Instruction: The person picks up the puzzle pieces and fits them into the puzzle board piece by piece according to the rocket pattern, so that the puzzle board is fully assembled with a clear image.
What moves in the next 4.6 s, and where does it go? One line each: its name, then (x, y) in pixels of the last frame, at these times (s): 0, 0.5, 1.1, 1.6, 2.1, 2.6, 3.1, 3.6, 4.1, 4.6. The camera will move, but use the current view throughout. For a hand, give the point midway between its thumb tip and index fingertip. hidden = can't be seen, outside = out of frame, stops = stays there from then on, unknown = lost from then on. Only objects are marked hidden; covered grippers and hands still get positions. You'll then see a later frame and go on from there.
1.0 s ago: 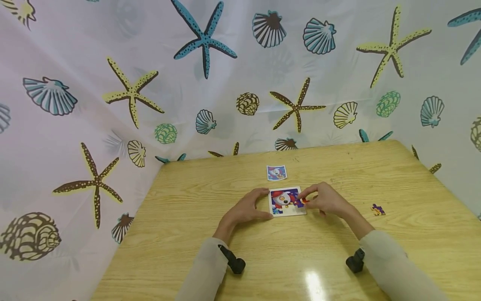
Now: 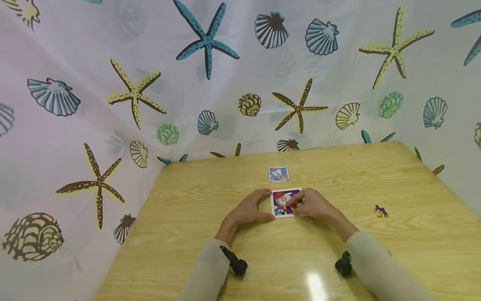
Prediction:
purple and yellow puzzle piece: (381, 212) (381, 212) (381, 212) (381, 212) hidden hidden hidden (381, 210) (379, 212) (369, 203)
right hand: (272, 204) (271, 204) (272, 204) (291, 196) (309, 197) (335, 194) (346, 195) (352, 204) (351, 205) (343, 197)

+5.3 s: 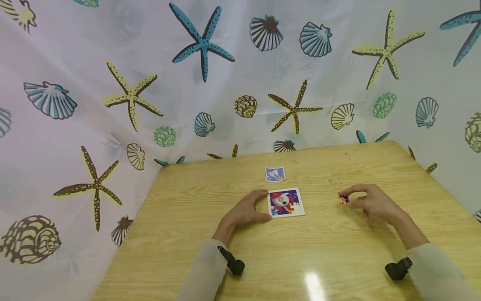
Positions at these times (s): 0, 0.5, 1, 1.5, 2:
purple and yellow puzzle piece: (343, 200) (329, 199) (315, 200) (301, 208) (292, 209)
right hand: (320, 194) (307, 194) (296, 196) (283, 202) (278, 203)

